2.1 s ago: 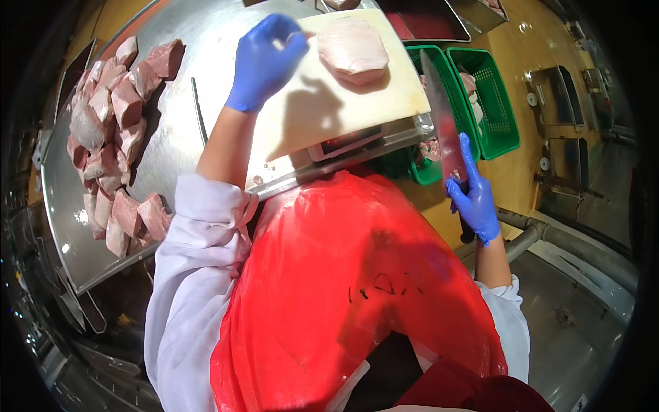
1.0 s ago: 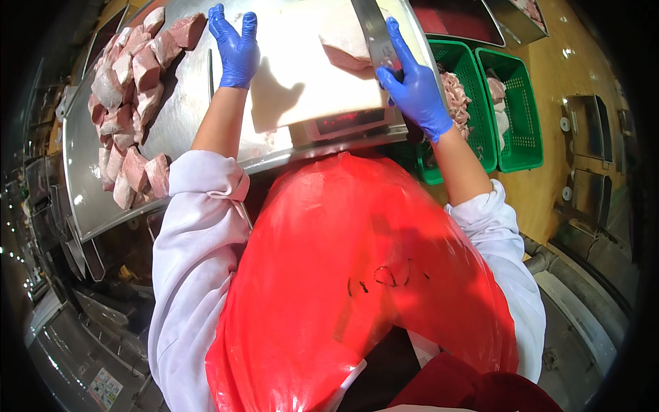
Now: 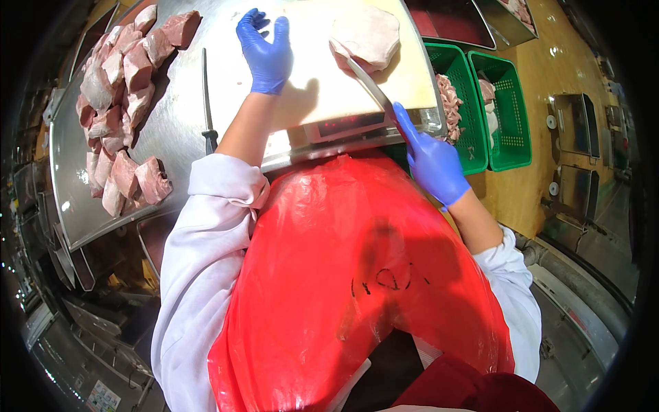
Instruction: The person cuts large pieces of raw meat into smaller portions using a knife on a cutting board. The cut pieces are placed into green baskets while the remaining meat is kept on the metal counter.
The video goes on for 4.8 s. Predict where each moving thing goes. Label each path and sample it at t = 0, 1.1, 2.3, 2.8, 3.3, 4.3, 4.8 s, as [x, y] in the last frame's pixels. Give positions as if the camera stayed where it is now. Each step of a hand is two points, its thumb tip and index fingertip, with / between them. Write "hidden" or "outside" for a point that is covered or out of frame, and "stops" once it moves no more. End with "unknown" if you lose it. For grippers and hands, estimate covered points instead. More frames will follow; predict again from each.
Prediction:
large knife with black handle: [379, 97] [385, 89] [396, 59] [353, 50] [426, 125] [401, 109] [444, 135]
left hand: [289, 22]/[264, 13] [299, 52]/[295, 54] [302, 6]/outside [271, 28]/[248, 18] [348, 54]/[333, 52] [299, 50]/[294, 49] [304, 56]/[294, 45]
right hand: [416, 149]/[401, 106] [430, 127]/[399, 85] [399, 100]/[413, 60] [377, 97]/[366, 53] [444, 167]/[444, 129] [445, 159]/[420, 116] [449, 176]/[462, 141]

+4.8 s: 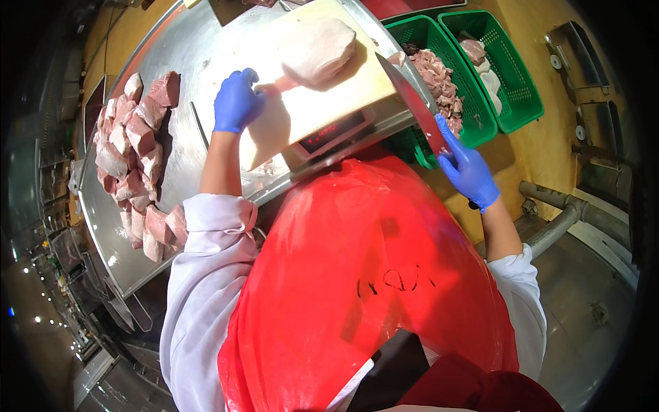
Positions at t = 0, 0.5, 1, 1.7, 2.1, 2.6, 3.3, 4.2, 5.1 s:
large knife with black handle: [422, 116] [299, 75] [446, 123] [421, 93] [424, 85] [420, 61] [293, 70] [349, 132] [311, 103]
round fat-covered piece of pork: [318, 51] [318, 51] [335, 47] [302, 65] [315, 62] stops
left hand: [266, 88]/[255, 81] [274, 94]/[273, 93] [355, 41]/[344, 33] [301, 48]/[279, 29] [302, 86]/[313, 31] [223, 34]/[245, 31] [204, 86]/[226, 62] [241, 72]/[236, 70] [292, 85]/[289, 87]
right hand: [442, 157]/[442, 116] [333, 104]/[304, 71] [453, 153]/[459, 115] [433, 127]/[430, 95] [433, 117]/[434, 87] [417, 93]/[435, 58] [322, 98]/[299, 59] [396, 179]/[366, 135] [345, 146]/[323, 102]

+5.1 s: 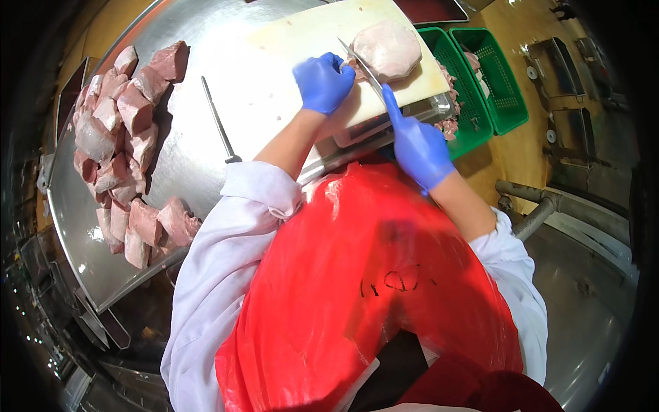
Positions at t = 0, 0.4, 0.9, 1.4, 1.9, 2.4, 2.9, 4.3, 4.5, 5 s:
large knife with black handle: [377, 85] [393, 79] [366, 69] [401, 95] [353, 41] [401, 116] [389, 107] [477, 125] [474, 127] [440, 97]
round fat-covered piece of pork: [387, 50] [387, 50] [387, 50] [387, 50] [387, 50] [387, 50] [387, 50] [386, 34] [486, 18] hidden
small pink scrap of pork: [351, 70] [345, 66] [348, 67] [346, 67] [352, 57] [347, 66] [311, 52] hidden hidden hidden
left hand: [346, 67]/[338, 69] [332, 68]/[324, 70] [335, 73]/[326, 73] [342, 63]/[332, 62] [348, 57]/[343, 58] [347, 68]/[341, 56] [310, 57]/[307, 57] [390, 13]/[382, 10] outside outside
right hand: [405, 131]/[391, 87] [412, 130]/[415, 79] [381, 118]/[381, 73] [410, 146]/[422, 99] [366, 82]/[369, 42] [425, 171]/[421, 121] [412, 147]/[404, 106] [475, 146]/[483, 123] [473, 144]/[481, 121] [446, 112]/[444, 91]

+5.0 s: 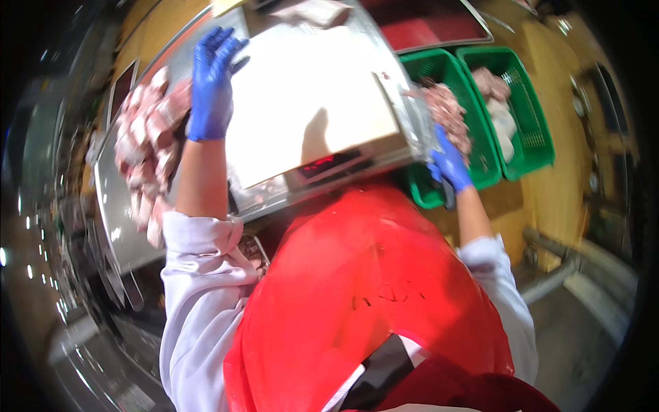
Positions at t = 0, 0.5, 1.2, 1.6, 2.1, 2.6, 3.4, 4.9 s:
large knife with black handle: [428, 134] [447, 126] [432, 163] [443, 147] [420, 117] [446, 116] [387, 98] [310, 105]
thick oblong piece of pork: [323, 12] [323, 12] [335, 17] [344, 17] outside [292, 98] [286, 103] [300, 102]
left hand: [227, 41]/[222, 29] [195, 156]/[191, 155] [309, 19]/[340, 3] [329, 26]/[345, 4] [288, 1]/outside [247, 87]/[215, 59] [282, 125]/[247, 97] [271, 114]/[265, 107]
right hand: [431, 152]/[437, 127] [444, 148]/[457, 121] [425, 200]/[443, 175] [436, 167]/[451, 146] [426, 146]/[435, 118] [446, 142]/[460, 111] [384, 130]/[392, 101] [344, 138]/[319, 105]

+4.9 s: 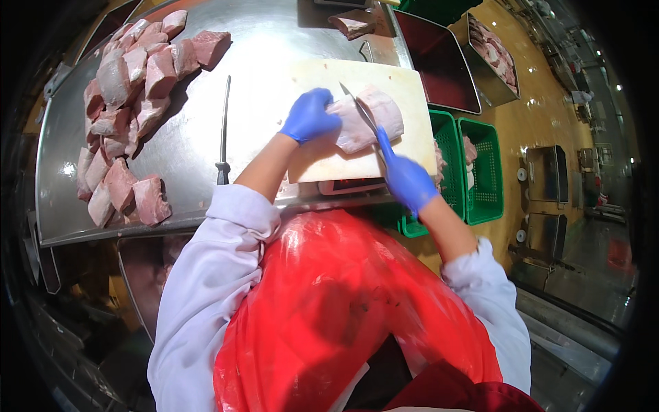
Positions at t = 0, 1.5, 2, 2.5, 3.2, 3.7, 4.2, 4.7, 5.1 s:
large knife with black handle: [373, 126] [452, 142] [459, 160] [461, 248] [461, 223] [473, 206] [415, 124] [361, 81] [393, 195]
thick oblong piece of pork: [364, 118] [151, 258] hidden hidden hidden hidden hidden hidden hidden
flat tapered piece of pork: [352, 25] [352, 25] [352, 25] [357, 40] [366, 85] [354, 105] [362, 99] [365, 103] [372, 117]
left hand: [333, 117]/[325, 107] [147, 244]/[142, 243] [271, 50]/[262, 43] [361, 41]/[352, 36] [355, 98]/[363, 65] [339, 81]/[309, 53] [342, 119]/[337, 85] [351, 129]/[352, 98] [340, 132]/[349, 99]
right hand: [394, 167]/[383, 130] [449, 180]/[457, 148] [454, 190]/[470, 162] [444, 269]/[473, 253] [446, 246]/[470, 228] [462, 226]/[477, 208] [414, 161]/[428, 124] [378, 123]/[373, 86] [403, 240]/[408, 198]

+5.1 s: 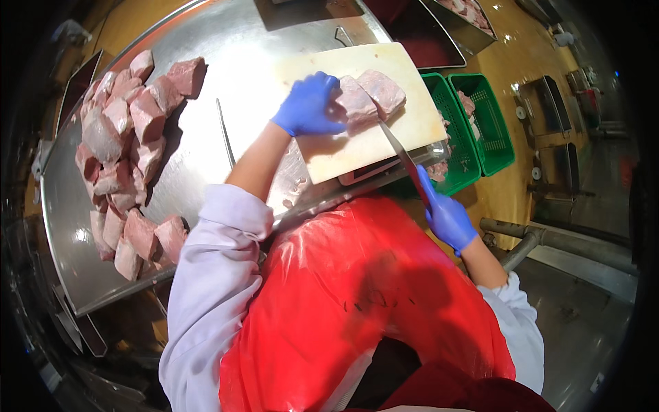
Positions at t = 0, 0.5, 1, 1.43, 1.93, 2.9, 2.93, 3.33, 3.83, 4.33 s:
large knife with black handle: [409, 167] [452, 198] [465, 155] [444, 114] [406, 111] [487, 165] [489, 162] [490, 146] [476, 137] [422, 119]
flat tapered piece of pork: [366, 99] [364, 107] [277, 106] [196, 321] hidden hidden hidden hidden hidden hidden
rectangular pink chunk of pork: [171, 237] [171, 237] [171, 237] [171, 237] [176, 229] [368, 106] stops
left hand: [341, 123]/[338, 88] [341, 117]/[377, 100] [290, 126]/[271, 97] [210, 309]/[185, 312] [187, 231]/[166, 237] [333, 80]/[300, 24] [329, 79]/[295, 24] [339, 110]/[323, 47] [349, 117]/[333, 63] [345, 127]/[334, 131]
right hand: [431, 207]/[424, 166] [450, 229]/[464, 198] [468, 183]/[476, 153] [454, 140]/[456, 105] [418, 150]/[420, 107] [479, 193]/[496, 166] [481, 190]/[498, 163] [486, 168]/[499, 141] [474, 162]/[487, 133] [429, 147]/[439, 110]

